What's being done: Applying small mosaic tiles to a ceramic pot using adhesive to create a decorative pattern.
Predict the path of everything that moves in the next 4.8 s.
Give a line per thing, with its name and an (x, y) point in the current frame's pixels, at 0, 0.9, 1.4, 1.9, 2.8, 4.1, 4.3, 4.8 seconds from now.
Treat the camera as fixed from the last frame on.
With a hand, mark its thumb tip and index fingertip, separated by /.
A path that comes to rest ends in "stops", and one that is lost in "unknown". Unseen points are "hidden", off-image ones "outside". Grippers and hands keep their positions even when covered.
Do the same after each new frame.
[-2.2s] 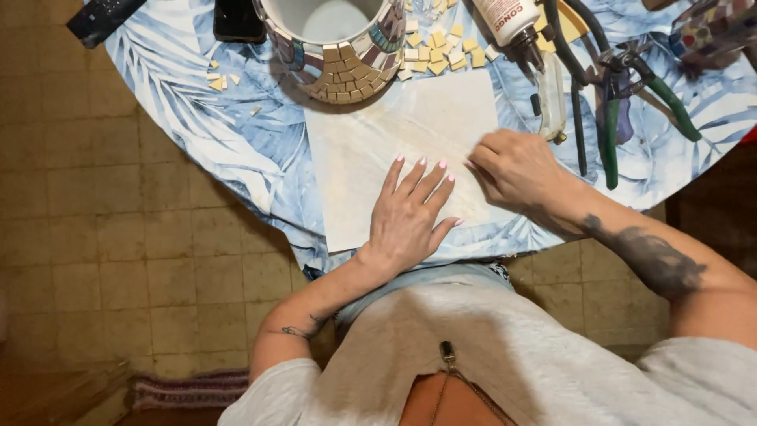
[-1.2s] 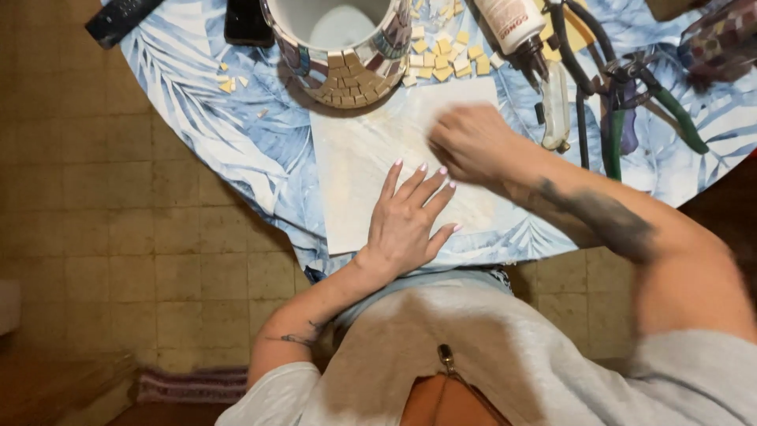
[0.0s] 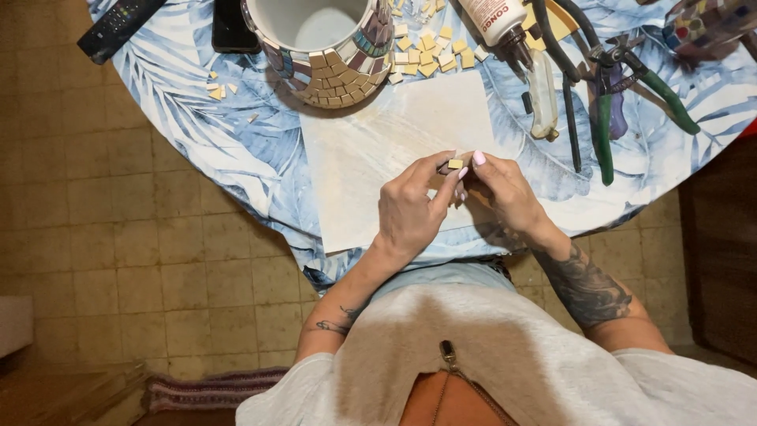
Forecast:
left hand: (459, 172)/(450, 152) (455, 193)/(448, 159) (460, 236)/(448, 188) (461, 249)/(448, 189) (452, 182)/(454, 138) (443, 171)/(445, 154) stops
right hand: (470, 152)/(443, 178) (460, 166)/(465, 179) (420, 145)/(427, 143) (467, 169)/(473, 168) (460, 154)/(460, 175) (462, 147)/(462, 170) (460, 149)/(460, 171) (468, 146)/(457, 168)

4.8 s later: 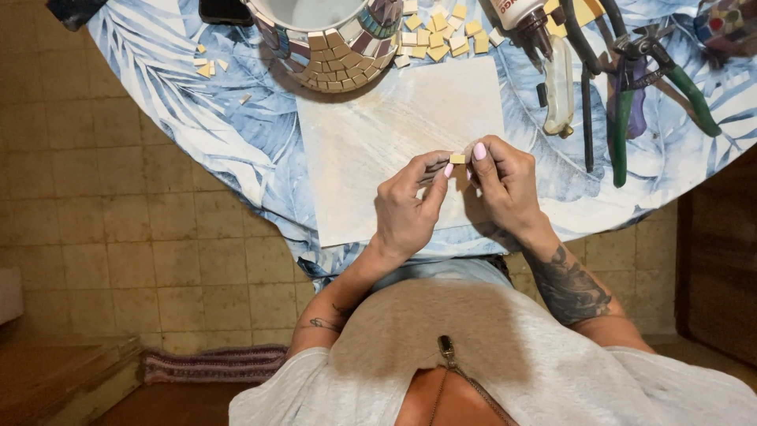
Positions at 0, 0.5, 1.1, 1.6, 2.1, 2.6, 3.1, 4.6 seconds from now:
small yellow mosaic tile: (458, 157) (459, 159) (458, 161) (455, 162) (459, 172) (452, 167) (447, 160) (446, 170)
white glue bottle: (519, 12) (519, 12) (519, 12) (519, 12) (519, 12) (500, 20) hidden (599, 111)
left hand: (444, 167)/(447, 154) (446, 169)/(449, 156) (449, 170)/(450, 156) (445, 172)/(449, 152) (458, 183)/(456, 167) (448, 178)/(446, 165) (443, 170)/(439, 159) (446, 178)/(439, 167)
right hand: (477, 144)/(463, 166) (477, 145)/(462, 170) (468, 149)/(463, 169) (473, 146)/(462, 172) (467, 165)/(469, 163) (504, 9)/(523, 21) unknown

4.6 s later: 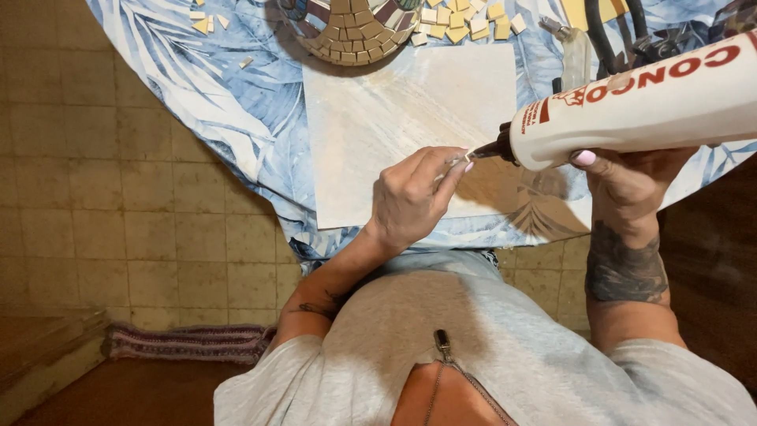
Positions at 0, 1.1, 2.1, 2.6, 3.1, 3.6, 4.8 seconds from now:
mosaic ceramic pot: (349, 21) (349, 21) (349, 21) (349, 21) (349, 21) outside hidden
small yellow mosaic tile: (467, 156) (468, 157) (473, 163) (461, 161) (476, 160) (501, 144) (559, 155)
white glue bottle: (639, 106) (640, 107) (553, 17) outside stops
left hand: (466, 165)/(460, 152) (467, 164)/(461, 154) (469, 173)/(465, 159) (462, 167)/(460, 160) (470, 167)/(470, 163) outside unknown
right hand: (577, 149)/(690, 100) (578, 156)/(694, 96) outside (484, 160)/(481, 169) (499, 158)/(495, 165) (517, 137)/(515, 130) (568, 157)/(576, 145)

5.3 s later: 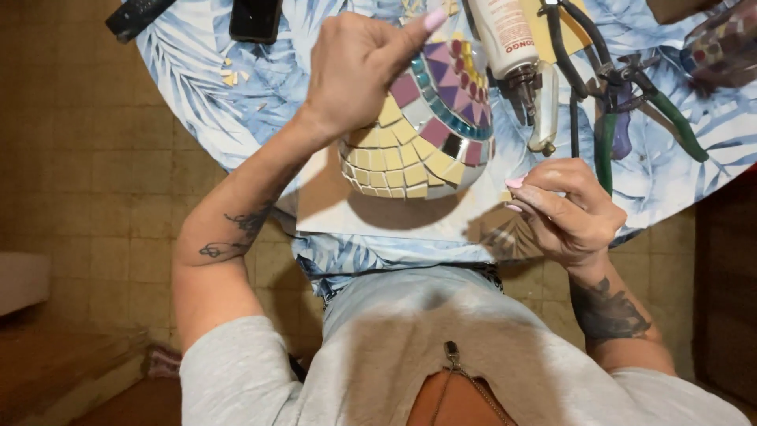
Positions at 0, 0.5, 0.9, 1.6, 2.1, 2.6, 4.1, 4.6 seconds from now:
mosaic ceramic pot: (416, 116) (410, 108) (402, 110) stops
small yellow mosaic tile: (505, 195) (458, 189) (434, 181) (429, 175) stops
left hand: (431, 19)/(381, 84) (408, 15)/(354, 68) (413, 12)/(361, 73) (414, 14)/(366, 77) (414, 10)/(354, 66) (413, 11)/(352, 63) stops
right hand: (510, 189)/(517, 184) (465, 190)/(465, 178) (440, 174)/(441, 168) (434, 167)/(436, 170) (432, 172)/(434, 168) (433, 172)/(437, 169) (432, 172)/(439, 169) (432, 206)/(430, 172)

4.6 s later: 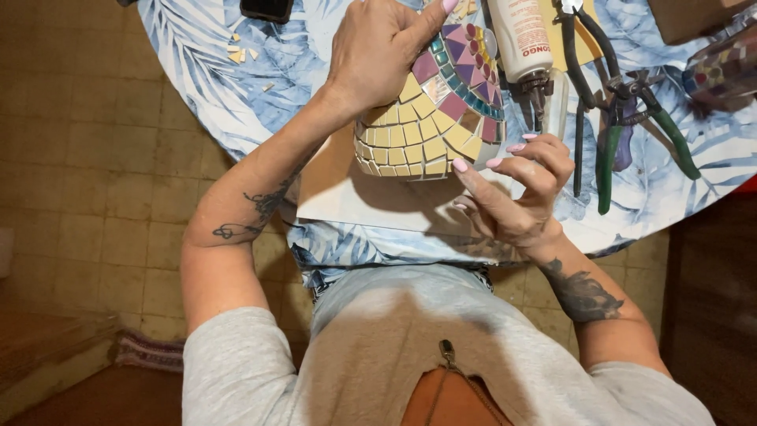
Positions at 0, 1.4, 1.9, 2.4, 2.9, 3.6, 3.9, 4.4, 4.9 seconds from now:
right hand: (456, 201)/(456, 167) (465, 164)/(457, 165) (464, 167)/(455, 166) (461, 170)/(455, 168) (463, 170)/(454, 166) (475, 194)/(474, 165) (477, 195)/(475, 174) (457, 199)/(458, 178) (443, 205)/(451, 169)

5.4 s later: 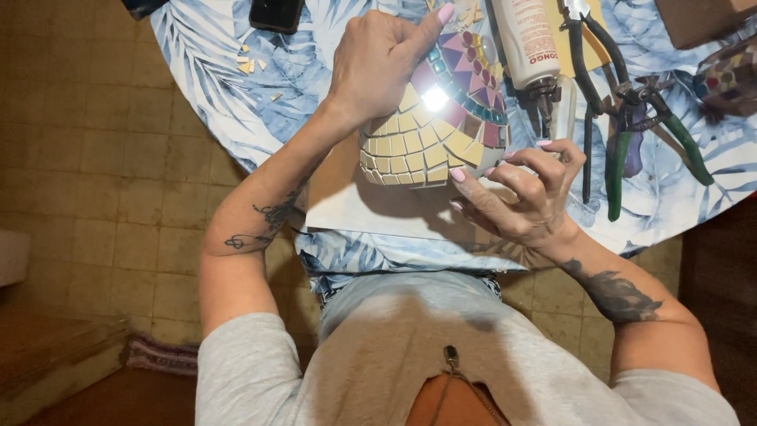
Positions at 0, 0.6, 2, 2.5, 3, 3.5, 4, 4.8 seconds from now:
mosaic ceramic pot: (434, 109) (434, 111) (440, 118) (449, 124) (432, 120) (414, 110) stops
left hand: (447, 12)/(386, 67) (446, 14)/(387, 68) (427, 27)/(375, 90) (412, 48)/(367, 106) (404, 57)/(372, 116) (403, 50)/(372, 115) (405, 44)/(366, 106) (397, 38)/(362, 103)
right hand: (457, 185)/(457, 173) (460, 186)/(456, 173) (522, 65)/(528, 55) (537, 37)/(553, 34) (435, 14)/outside (313, 31)/(278, 29) (281, 65)/(267, 62) (316, 54)/(315, 47)

